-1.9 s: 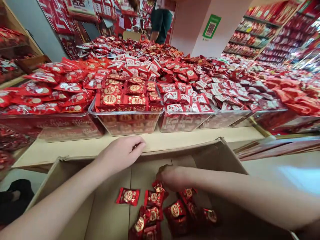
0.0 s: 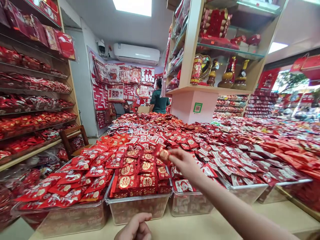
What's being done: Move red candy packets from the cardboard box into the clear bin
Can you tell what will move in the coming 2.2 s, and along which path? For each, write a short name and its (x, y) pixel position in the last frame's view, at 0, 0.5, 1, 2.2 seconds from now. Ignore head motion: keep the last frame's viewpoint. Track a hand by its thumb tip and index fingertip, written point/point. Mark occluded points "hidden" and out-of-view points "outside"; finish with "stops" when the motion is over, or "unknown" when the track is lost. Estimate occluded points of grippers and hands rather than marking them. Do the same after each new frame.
red candy packet with gold emblem: (162, 154) (136, 143) hidden hidden
right hand: (167, 157)/(166, 156) (139, 147)/(137, 147) (146, 156)/(145, 158) outside

